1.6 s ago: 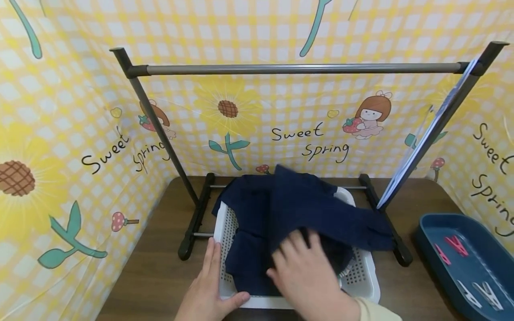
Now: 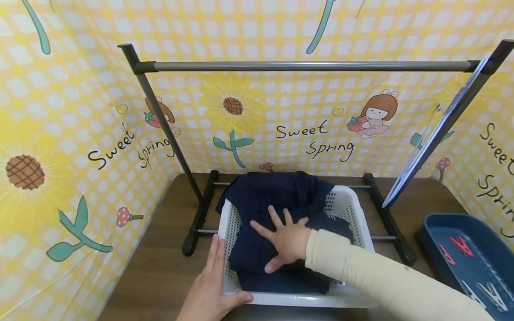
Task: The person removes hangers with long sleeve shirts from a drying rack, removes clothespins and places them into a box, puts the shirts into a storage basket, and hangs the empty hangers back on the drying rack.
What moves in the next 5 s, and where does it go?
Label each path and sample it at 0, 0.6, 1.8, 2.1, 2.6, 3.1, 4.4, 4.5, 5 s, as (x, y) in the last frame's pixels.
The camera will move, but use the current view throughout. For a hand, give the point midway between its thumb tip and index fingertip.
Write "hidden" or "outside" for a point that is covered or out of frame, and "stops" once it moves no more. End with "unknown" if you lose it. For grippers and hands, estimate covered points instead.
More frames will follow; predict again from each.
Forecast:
right hand: (249, 239) (235, 245) (274, 165) (258, 152) (224, 189) (266, 165) unknown

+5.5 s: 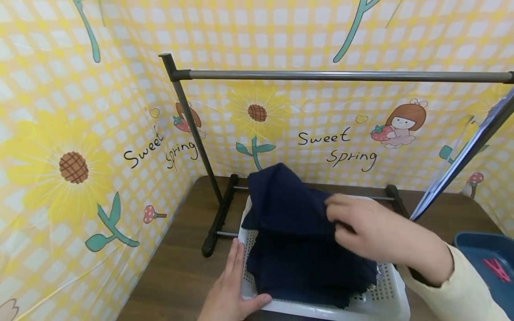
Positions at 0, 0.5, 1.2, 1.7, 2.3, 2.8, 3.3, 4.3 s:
navy long sleeve shirt: (305, 237) (312, 246) (313, 250) (312, 248) (311, 250) (313, 251) (315, 251) (346, 219)
right hand: (328, 226) (332, 278) (266, 251) (271, 247) (312, 253) (273, 233) (277, 255) (316, 248)

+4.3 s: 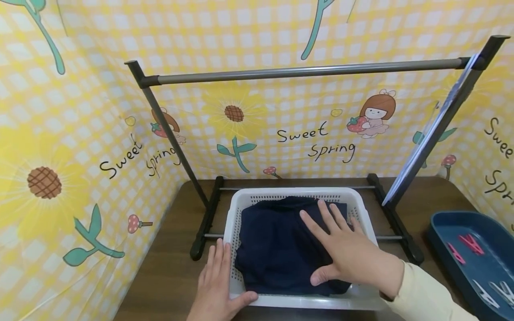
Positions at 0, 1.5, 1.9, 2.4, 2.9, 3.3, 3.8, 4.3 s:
white plastic storage basket: (300, 246) (295, 224) (294, 222) (293, 219) (292, 207) (292, 206) (293, 220) (293, 233)
left hand: (235, 264) (230, 249) (228, 249) (227, 244) (229, 225) (231, 226) (234, 264) (233, 270)
right hand: (295, 241) (335, 243) (336, 245) (332, 239) (329, 219) (329, 221) (331, 256) (332, 274)

